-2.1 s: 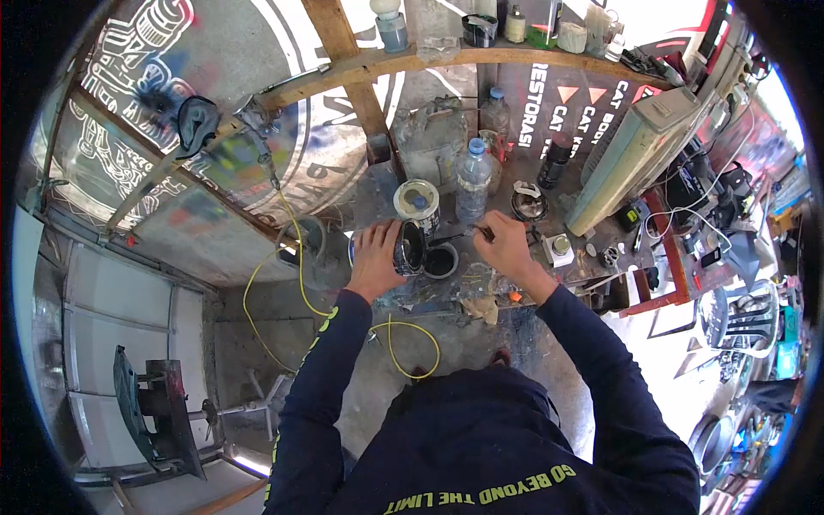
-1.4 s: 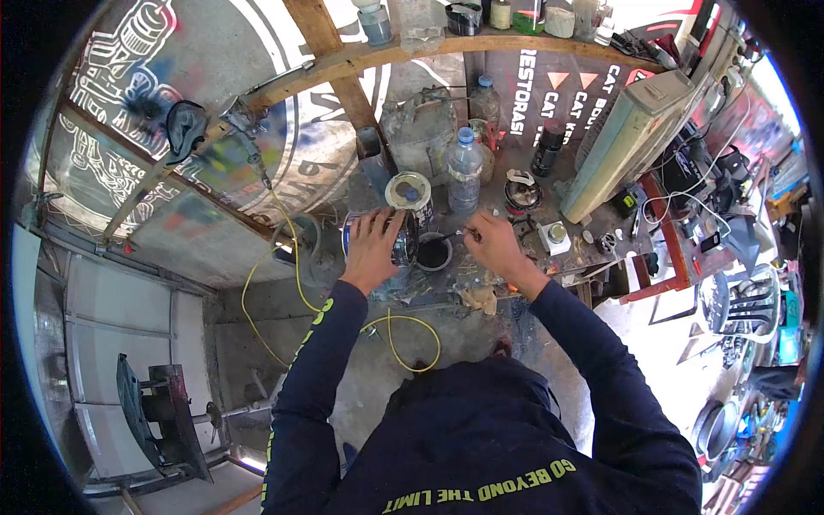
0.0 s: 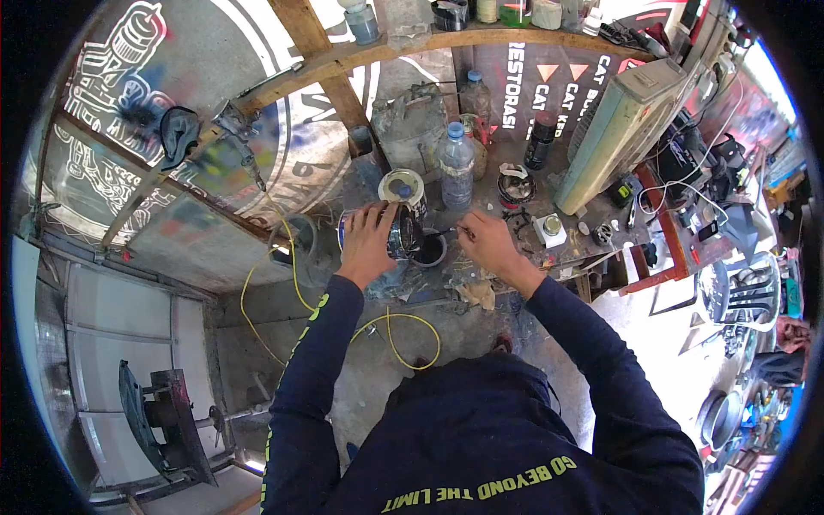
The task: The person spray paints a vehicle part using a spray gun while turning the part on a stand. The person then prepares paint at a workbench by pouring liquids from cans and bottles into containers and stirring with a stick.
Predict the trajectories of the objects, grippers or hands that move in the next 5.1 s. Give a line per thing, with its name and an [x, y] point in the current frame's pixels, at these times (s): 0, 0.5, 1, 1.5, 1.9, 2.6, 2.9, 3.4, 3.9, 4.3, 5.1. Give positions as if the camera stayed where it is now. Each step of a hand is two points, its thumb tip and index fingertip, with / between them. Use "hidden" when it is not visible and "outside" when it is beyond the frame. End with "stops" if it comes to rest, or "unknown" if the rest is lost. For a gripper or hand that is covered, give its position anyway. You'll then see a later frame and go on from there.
thin stirring stick: [442, 232] [440, 232] [438, 232] [439, 231] [438, 230] [438, 235] [444, 241] [448, 241] [450, 241] [450, 236] [422, 219]
left hand: [388, 256]/[394, 200] [390, 257]/[391, 201] [390, 261]/[390, 204] [390, 260]/[388, 202] [391, 261]/[386, 204] [394, 260]/[381, 204] [399, 256]/[379, 203] [394, 255]/[368, 203] [391, 251]/[360, 204] [393, 251]/[361, 202] [395, 257]/[373, 203]
right hand: [461, 232]/[465, 225] [460, 230]/[462, 224] [458, 232]/[460, 224] [461, 231]/[463, 224] [461, 230]/[463, 223] [455, 241]/[455, 232] [458, 248]/[454, 238] [464, 251]/[456, 239] [466, 250]/[458, 240] [463, 242]/[459, 233] [445, 225]/[440, 217]

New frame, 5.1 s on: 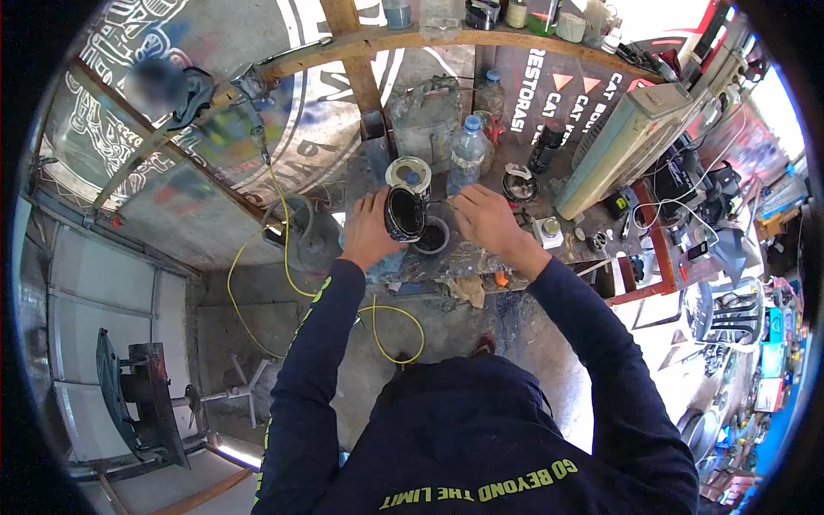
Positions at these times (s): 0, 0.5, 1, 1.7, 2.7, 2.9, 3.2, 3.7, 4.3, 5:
metal can of black paint: [397, 216] [396, 215] [395, 214] [391, 213] [389, 236] [428, 237] [482, 223] [489, 222] [491, 216] [491, 216]
thin stirring stick: [436, 201] [430, 218] [439, 214] [424, 218] hidden hidden hidden hidden hidden hidden
right hand: [459, 210]/[455, 200] [451, 235]/[450, 227] [465, 225]/[462, 216] [444, 234]/[442, 226] [457, 231]/[442, 200] [471, 220]/[449, 190] [491, 250]/[487, 175] [498, 243]/[488, 188] [528, 177]/[535, 181] [541, 171]/[540, 168]

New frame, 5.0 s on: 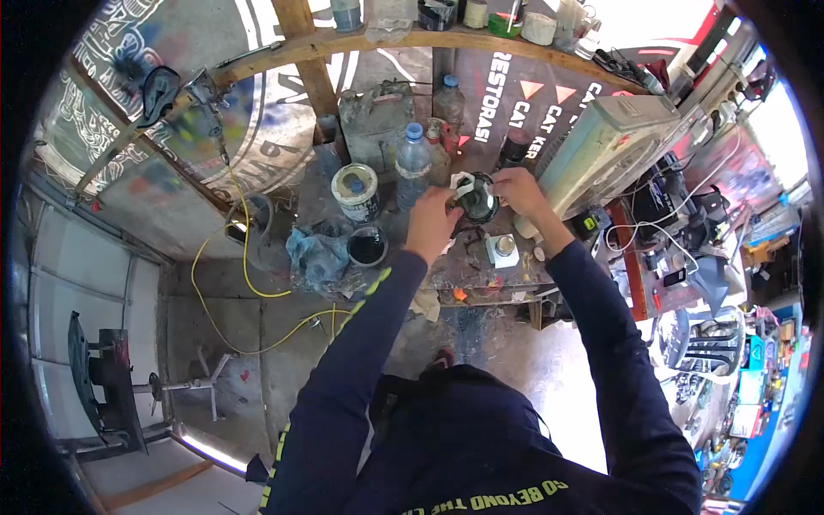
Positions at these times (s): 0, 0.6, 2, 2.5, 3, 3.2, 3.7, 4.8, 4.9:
round paint can lid: [478, 198] [514, 204] [434, 217] [434, 221] stops
clear plastic bottle with blue cap: [412, 167] [412, 167] [412, 167] [412, 167] [409, 161] [398, 158] [397, 180] [426, 178] [430, 173]
left hand: [459, 204]/[455, 190] [449, 177]/[449, 174] [432, 154]/[422, 166] [381, 162]/[380, 171] [338, 211]/[327, 196] [363, 260]/[344, 214] [375, 264]/[351, 223] [370, 259]/[343, 220] [369, 257]/[343, 217]
right hand: [490, 185]/[490, 182] [530, 200]/[529, 192] [452, 237]/[442, 228] [442, 229]/[440, 218] [404, 163]/[426, 134] [397, 165]/[411, 128] [400, 203]/[376, 164] [408, 202]/[385, 181] [410, 199]/[385, 178]

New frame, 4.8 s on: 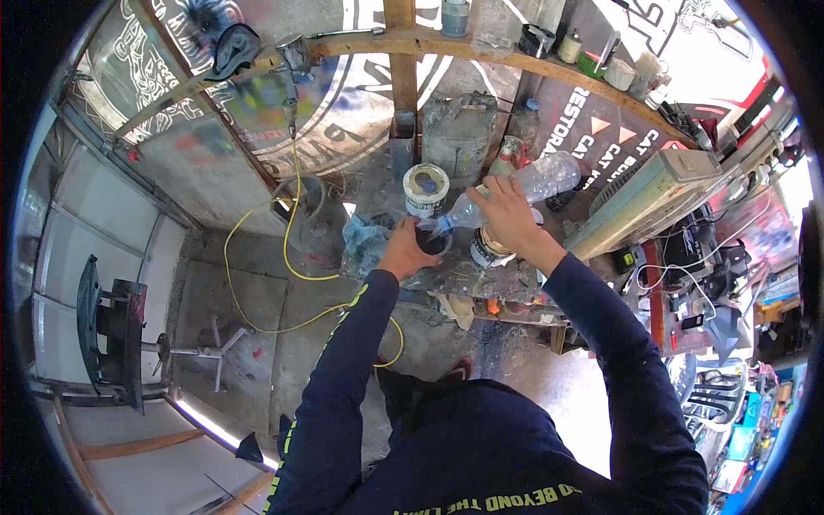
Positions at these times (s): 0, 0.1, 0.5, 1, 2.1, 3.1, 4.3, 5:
clear plastic bottle with blue cap: [509, 192] [513, 186] [516, 172] [507, 163] [515, 175] [499, 177] [496, 146] [366, 123]
left hand: [437, 258]/[415, 216] [437, 256]/[416, 213] [438, 250]/[417, 208] [441, 246]/[419, 204] [448, 246]/[423, 206] [447, 256]/[419, 219] [443, 204]/[426, 160] [376, 130]/[346, 113]
right hand: [490, 210]/[472, 187] [492, 209]/[473, 184] [491, 200]/[472, 178] [474, 198]/[459, 180] [482, 201]/[464, 175] [485, 193]/[505, 167] [479, 160]/[499, 132] [477, 117]/[469, 94]

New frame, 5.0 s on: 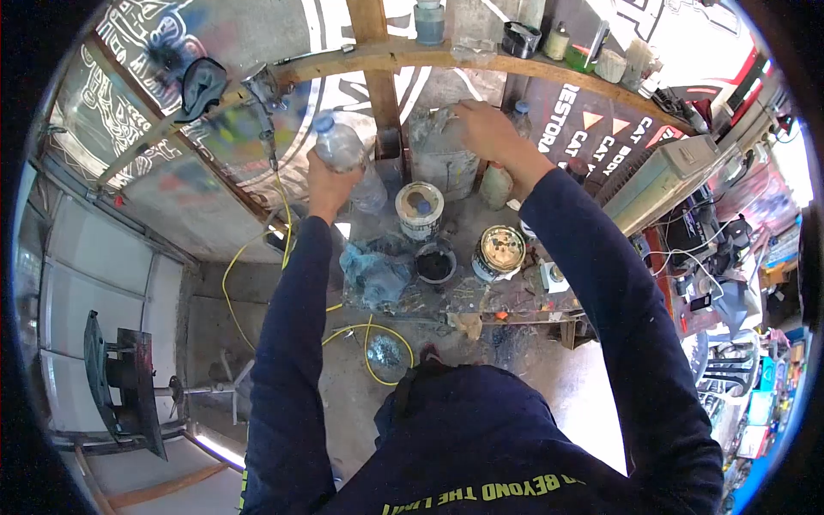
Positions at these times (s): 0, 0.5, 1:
clear plastic bottle with blue cap: [348, 161] [362, 188] [367, 189]
left hand: [359, 159]/[326, 143] [374, 191]/[350, 169] [376, 192]/[349, 164]
right hand: [466, 131]/[455, 106] [469, 124]/[458, 103] [463, 131]/[474, 116]

